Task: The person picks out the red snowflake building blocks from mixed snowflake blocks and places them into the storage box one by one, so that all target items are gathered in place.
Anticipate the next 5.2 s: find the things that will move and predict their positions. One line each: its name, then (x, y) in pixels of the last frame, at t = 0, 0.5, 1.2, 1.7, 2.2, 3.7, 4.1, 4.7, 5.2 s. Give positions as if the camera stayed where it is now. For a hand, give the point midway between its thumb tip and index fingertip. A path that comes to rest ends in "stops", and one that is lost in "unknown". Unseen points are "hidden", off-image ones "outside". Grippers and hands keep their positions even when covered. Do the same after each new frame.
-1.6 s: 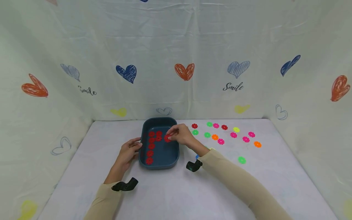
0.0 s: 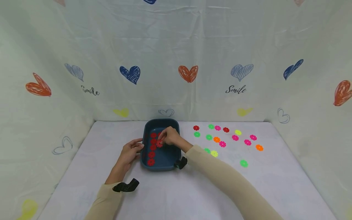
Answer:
right hand: (158, 143) (159, 141) (159, 145) (160, 145) (164, 138) (213, 130) (221, 129) (228, 130) (228, 129)

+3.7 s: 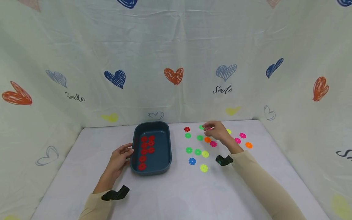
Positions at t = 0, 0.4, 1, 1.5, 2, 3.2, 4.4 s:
red snowflake block: (216, 129) (216, 129) (216, 129) (216, 129) (216, 129) (214, 131) (200, 132)
right hand: (203, 130) (210, 129) (218, 130) (218, 129) (216, 129) (213, 132) (201, 132)

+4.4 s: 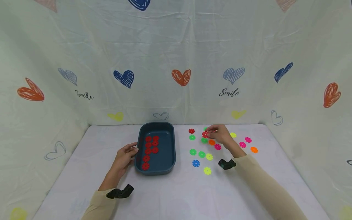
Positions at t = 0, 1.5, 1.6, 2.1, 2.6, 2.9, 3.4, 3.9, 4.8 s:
red snowflake block: (205, 134) (180, 140) (178, 141) (169, 144) (161, 148) (158, 150) (156, 151) (155, 154) (155, 157)
right hand: (206, 134) (180, 139) (178, 140) (168, 143) (160, 148) (157, 150) (155, 150) (154, 154) (155, 155)

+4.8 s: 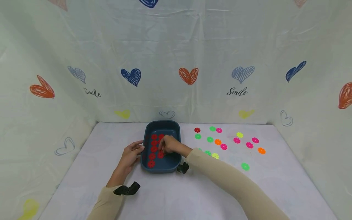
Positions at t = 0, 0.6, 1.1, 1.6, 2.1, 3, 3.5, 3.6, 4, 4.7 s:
right hand: (160, 154) (165, 141) (184, 134) (196, 128) (200, 127) (196, 128) stops

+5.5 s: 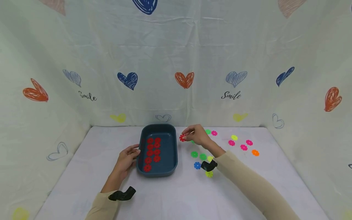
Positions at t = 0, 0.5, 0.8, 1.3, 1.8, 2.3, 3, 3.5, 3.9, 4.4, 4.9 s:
red snowflake block: (183, 138) (172, 148) (166, 152) (158, 156) (156, 157) (155, 161) (156, 165) stops
right hand: (182, 137) (170, 147) (164, 151) (156, 155) (153, 157) (152, 161) (153, 165) (153, 165) (153, 166) (153, 161) (166, 151)

